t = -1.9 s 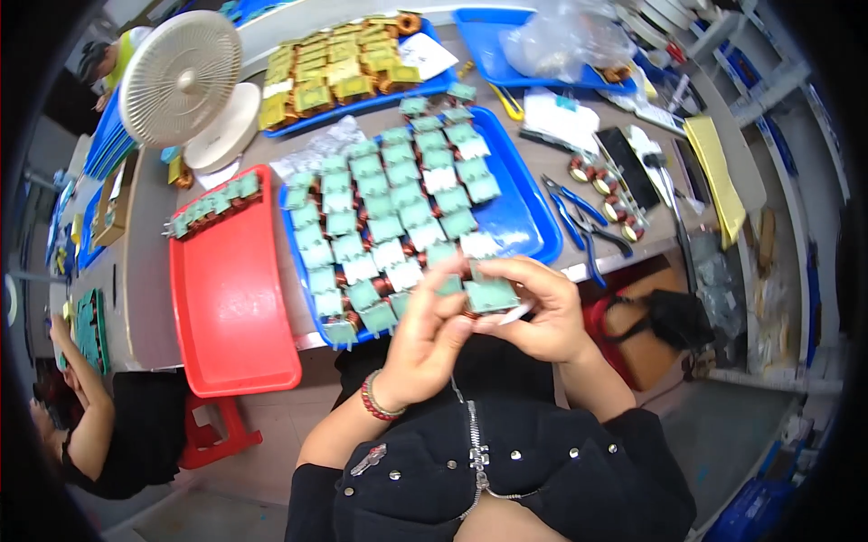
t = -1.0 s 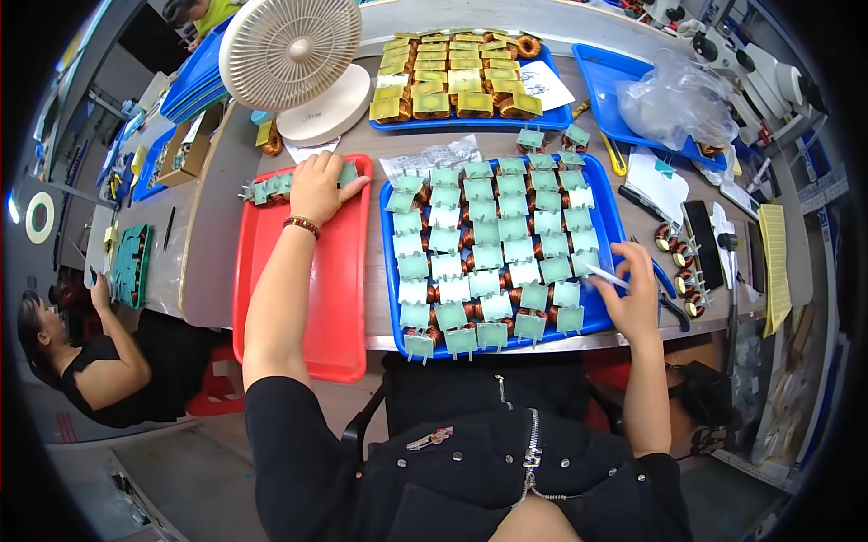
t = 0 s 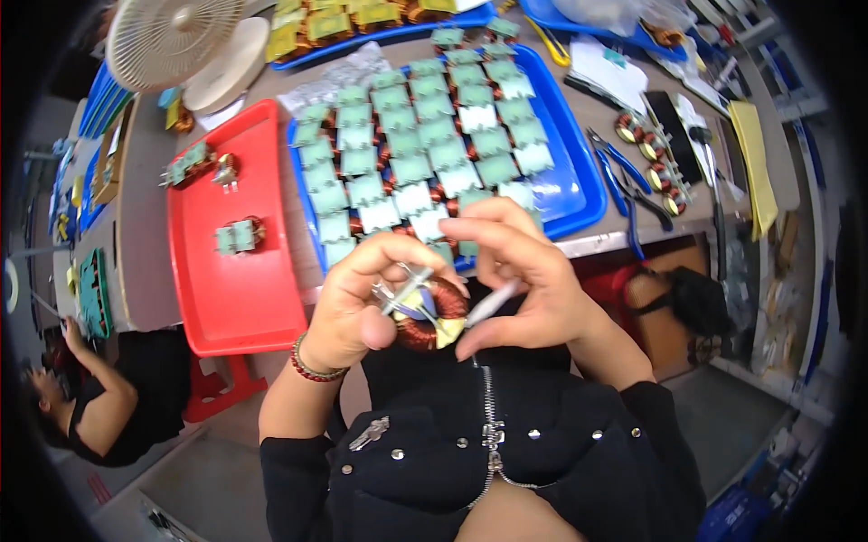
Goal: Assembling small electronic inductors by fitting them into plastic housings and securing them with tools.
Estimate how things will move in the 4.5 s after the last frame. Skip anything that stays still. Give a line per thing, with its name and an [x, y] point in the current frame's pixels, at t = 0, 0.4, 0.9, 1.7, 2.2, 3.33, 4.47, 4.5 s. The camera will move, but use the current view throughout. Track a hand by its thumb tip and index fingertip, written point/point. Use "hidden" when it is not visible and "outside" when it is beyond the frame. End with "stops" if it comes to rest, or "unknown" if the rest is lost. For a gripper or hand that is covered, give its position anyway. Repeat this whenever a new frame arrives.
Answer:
white plastic stick: [491, 304] [562, 305] [549, 315] [570, 195] [563, 189] [520, 294] [608, 314] [605, 318]
copper inductor with green base: [426, 309] [520, 285] [521, 270] [559, 187] stops
copper inductor with green base: [248, 234] [248, 234] [248, 234] [248, 234] [304, 244] [508, 230] [469, 261] [470, 262]
left hand: [371, 322]/[423, 241] [479, 290]/[470, 205] [511, 292]/[493, 224] [249, 254]/[248, 212] [290, 252]/[283, 192] [514, 246]/[497, 178] [416, 197]/[489, 205] [418, 198]/[490, 207]
right hand: [466, 354]/[453, 228] [501, 337]/[515, 260] [511, 325]/[527, 266] [580, 200]/[568, 161] [566, 201]/[567, 154] [507, 257]/[520, 222] [572, 345]/[569, 295] [562, 345]/[565, 297]

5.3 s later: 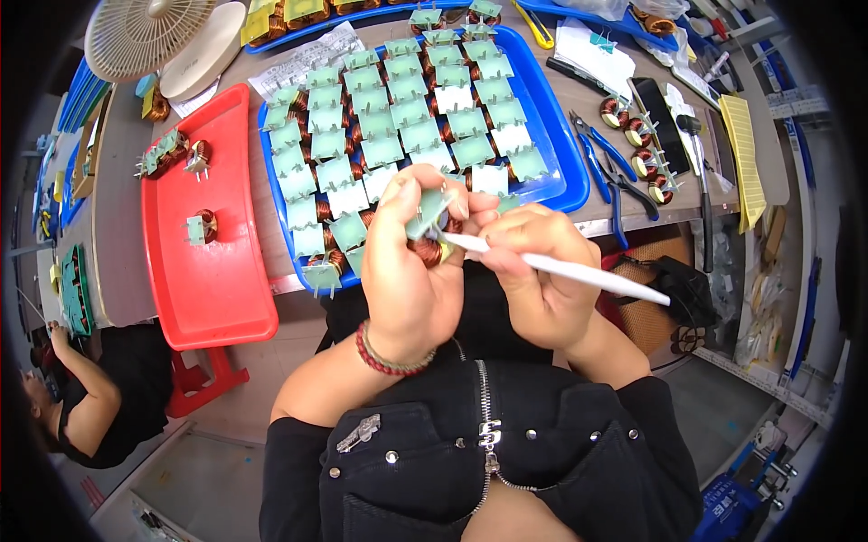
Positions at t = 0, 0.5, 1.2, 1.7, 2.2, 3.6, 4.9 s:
white plastic stick: [553, 266] [612, 274] [238, 241] [219, 259] [212, 261] [201, 283] [225, 264]
black-headed mallet: [703, 176] [703, 176] [703, 176] [703, 176] [703, 176] hidden [192, 251]
copper inductor with green base: [430, 228] [278, 266] [240, 275] [237, 283] [225, 288] stops
left hand: [395, 185]/[431, 182] [275, 263]/[282, 218] [255, 290]/[219, 263] [259, 293]/[230, 273] [218, 296]/[186, 262] [210, 278]/[204, 280] [233, 269]/[230, 273]
right hand: [477, 255]/[496, 247] [597, 267]/[595, 238] [227, 268]/[244, 254] [217, 275]/[227, 262] [222, 273]/[215, 265] [722, 154]/[725, 156] [261, 260]/[174, 268]

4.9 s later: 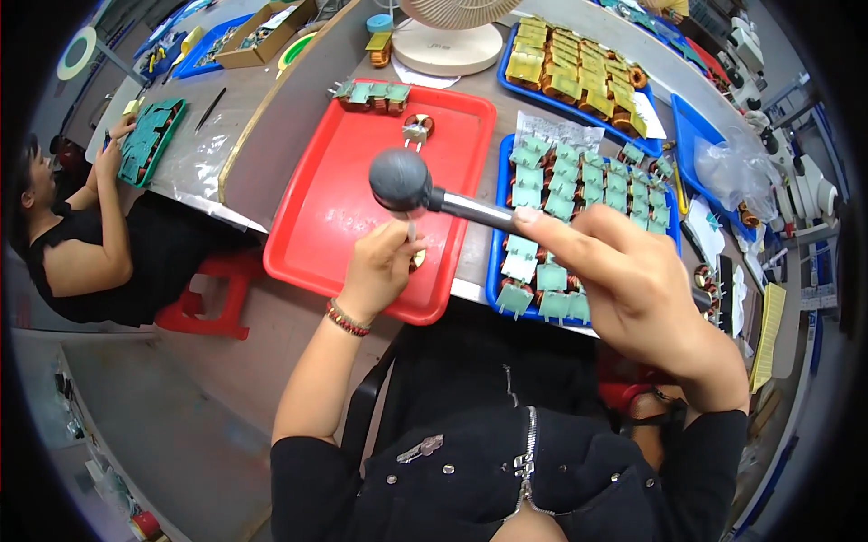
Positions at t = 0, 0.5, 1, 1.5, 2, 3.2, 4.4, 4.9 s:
white plastic stick: [411, 233] [411, 231] [401, 231] [402, 233] hidden [643, 347] [674, 344] [676, 357]
black-headed mallet: [468, 209] [530, 173] [473, 202] [449, 219] [528, 178] [738, 336] stops
copper inductor with green base: [412, 255] [412, 255] [412, 255] [412, 255] [412, 255] [412, 255] [630, 333] [639, 337]
left hand: [415, 242]/[411, 244] [417, 242]/[415, 244] [412, 236]/[410, 242] [409, 240]/[416, 235] [395, 234]/[405, 235] [590, 358]/[604, 299] [649, 312]/[643, 274] [647, 352]/[647, 284]
right hand: [598, 267]/[536, 222] [617, 267]/[588, 217] [589, 260]/[543, 220] [581, 268]/[517, 228] [620, 274]/[595, 213] [625, 359]/[590, 322] [612, 368]/[651, 310] [624, 377]/[658, 325]

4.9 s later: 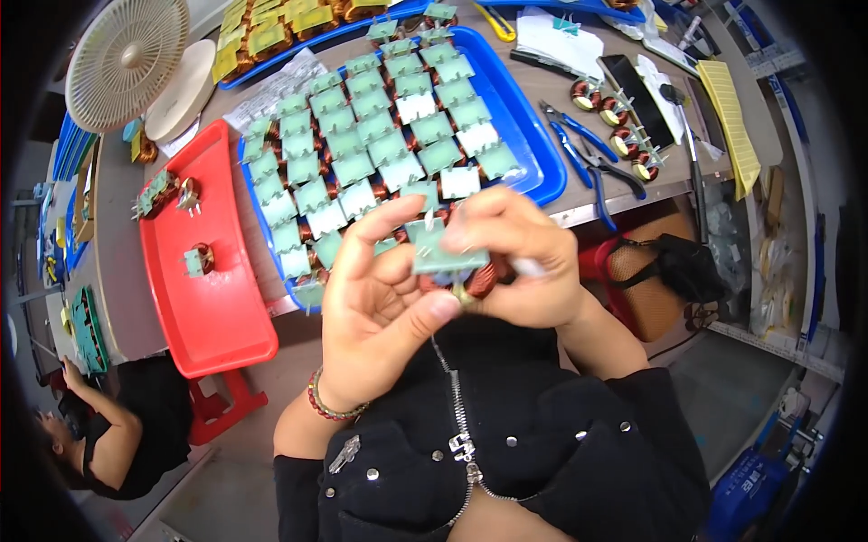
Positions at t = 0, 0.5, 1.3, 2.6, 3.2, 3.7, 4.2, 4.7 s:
white plastic stick: [526, 267] [552, 194] [554, 237] [528, 36] [511, 11] [469, 15] [454, 30] [467, 34]
copper inductor with green base: [453, 263] [540, 187] [509, 187] stops
copper inductor with green base: [199, 259] [199, 259] [233, 257] [501, 50] [500, 22] [459, 31] [456, 47] [467, 41]
left hand: [443, 298]/[402, 198] [252, 276]/[215, 242] [221, 272]/[197, 234] [379, 250]/[353, 172] [486, 80]/[441, 71] [456, 77]/[445, 64] [437, 69]/[435, 57] [213, 170]/[206, 154]
right hand: [449, 332]/[440, 250] [549, 213]/[546, 170] [504, 253]/[520, 175] [493, 75]/[492, 22] [492, 29]/[491, 4] [463, 36]/[450, 13] [455, 53]/[441, 28] [464, 58]/[459, 34]

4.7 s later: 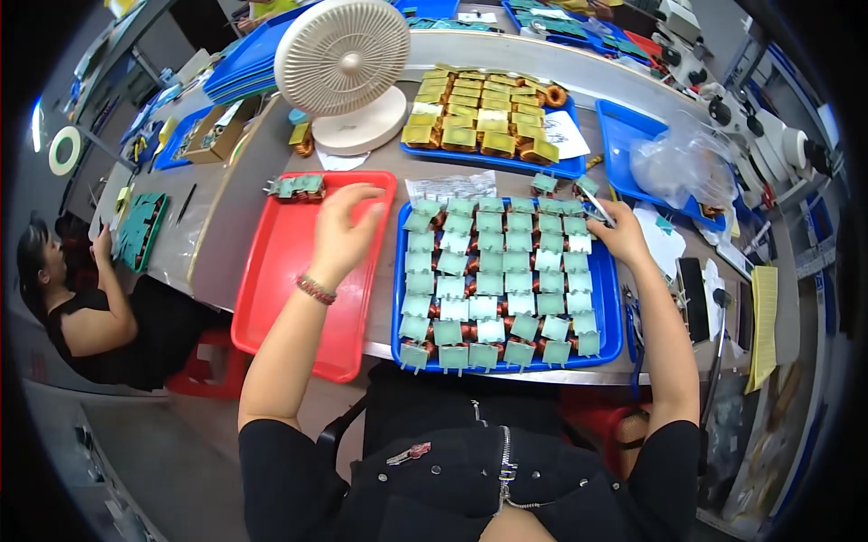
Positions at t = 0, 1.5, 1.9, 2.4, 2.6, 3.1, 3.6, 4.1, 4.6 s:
white plastic stick: [597, 206] [534, 374] [518, 372] [511, 382] [543, 356] [543, 366] [634, 318] [609, 235] [676, 310]
copper inductor with green base: hidden [476, 363] [488, 370] [494, 349] [504, 350] [514, 368] [615, 315] [601, 242] [596, 244]
copper inductor with green base: [315, 187] [315, 187] [315, 187] [315, 187] [315, 187] [315, 187] [315, 187] [315, 187] [362, 224]
left hand: [377, 212]/[377, 195] [460, 382]/[475, 319] [482, 367]/[496, 325] [497, 362]/[486, 289] [486, 358]/[488, 288] [483, 373]/[479, 299] [489, 347]/[492, 299] [335, 223]/[320, 196] [329, 187]/[333, 176]
right hand: [587, 226]/[591, 203] [470, 405]/[476, 373] [475, 399]/[497, 339] [489, 372]/[505, 334] [490, 379]/[518, 328] [498, 413]/[523, 348] [593, 340]/[606, 295] [599, 263]/[609, 230] [660, 312]/[674, 291]

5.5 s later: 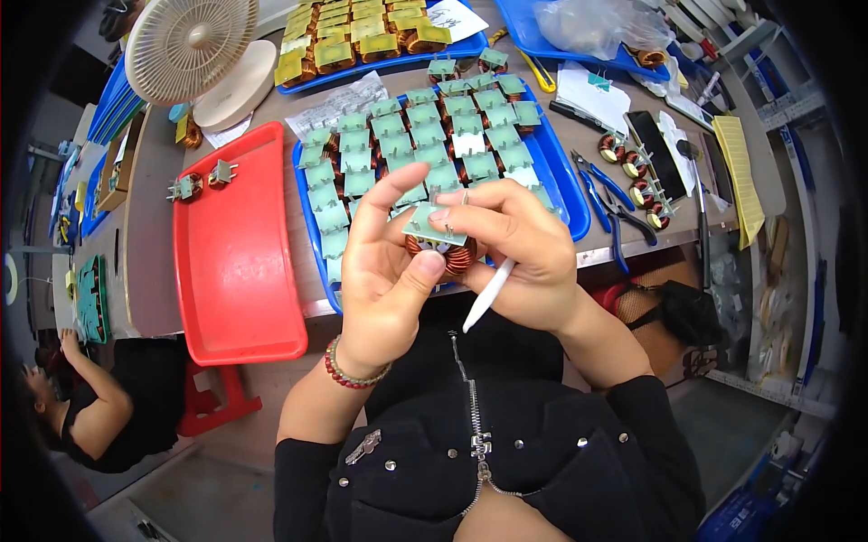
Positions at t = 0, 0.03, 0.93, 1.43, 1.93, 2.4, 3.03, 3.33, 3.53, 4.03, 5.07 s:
white plastic stick: [490, 294] [488, 296] [547, 308] [547, 143] [553, 137] [566, 145] [519, 291] [504, 284] [486, 272] [509, 275] [492, 298]
copper inductor with green base: [438, 240] [438, 240] [501, 304] [541, 147] [542, 141] [550, 146] [542, 142] stops
copper inductor with green base: [220, 175] [220, 175] [220, 175] [220, 175] [224, 177] [230, 187] [447, 268] [455, 282] [453, 247] [442, 260] [446, 257]
left hand: [446, 252]/[416, 166] [446, 250]/[414, 163] [475, 281]/[466, 197] [323, 242]/[318, 201] [228, 187]/[218, 162] [242, 191]/[234, 168] [410, 285]/[429, 206] [417, 279]/[424, 202] [427, 262]/[424, 199] [394, 264]/[437, 200] [428, 294]/[417, 202]
right hand: [446, 268]/[438, 220] [446, 266]/[438, 220] [514, 355]/[492, 255] [548, 166]/[546, 129] [552, 161]/[550, 132] [562, 165]/[563, 123] [458, 307]/[456, 242] [454, 318]/[457, 251] [458, 288]/[456, 232] [453, 308]/[458, 219] [454, 283]/[468, 217]

